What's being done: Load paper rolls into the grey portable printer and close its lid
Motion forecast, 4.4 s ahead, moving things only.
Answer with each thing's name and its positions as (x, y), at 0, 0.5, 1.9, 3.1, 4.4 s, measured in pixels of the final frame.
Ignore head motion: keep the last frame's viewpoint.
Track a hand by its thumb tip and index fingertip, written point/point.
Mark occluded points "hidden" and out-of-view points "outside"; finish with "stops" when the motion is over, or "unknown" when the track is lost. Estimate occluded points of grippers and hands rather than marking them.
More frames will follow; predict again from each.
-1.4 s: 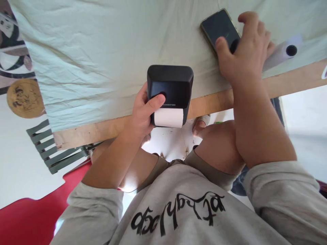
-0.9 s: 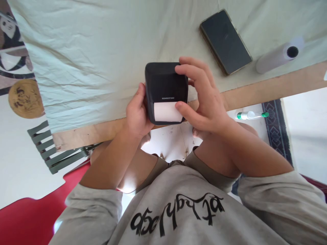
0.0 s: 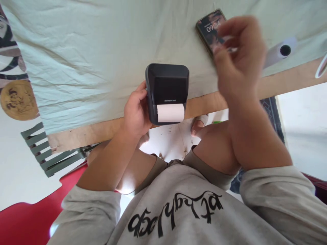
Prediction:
smartphone: (217, 38) (223, 43) (212, 62) stops
left hand: (148, 89)/(156, 90) (149, 90)/(157, 86) (146, 86)/(150, 92) (144, 87)/(146, 91) (146, 86)/(151, 89)
right hand: (220, 58)/(216, 34) (232, 56)/(231, 34) (231, 63)/(234, 40) (230, 65)/(228, 47) (231, 70)/(227, 49)

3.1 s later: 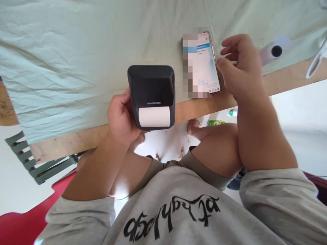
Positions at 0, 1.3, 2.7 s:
right hand: (222, 67)/(219, 48) (223, 71)/(218, 50) (215, 79)/(212, 50)

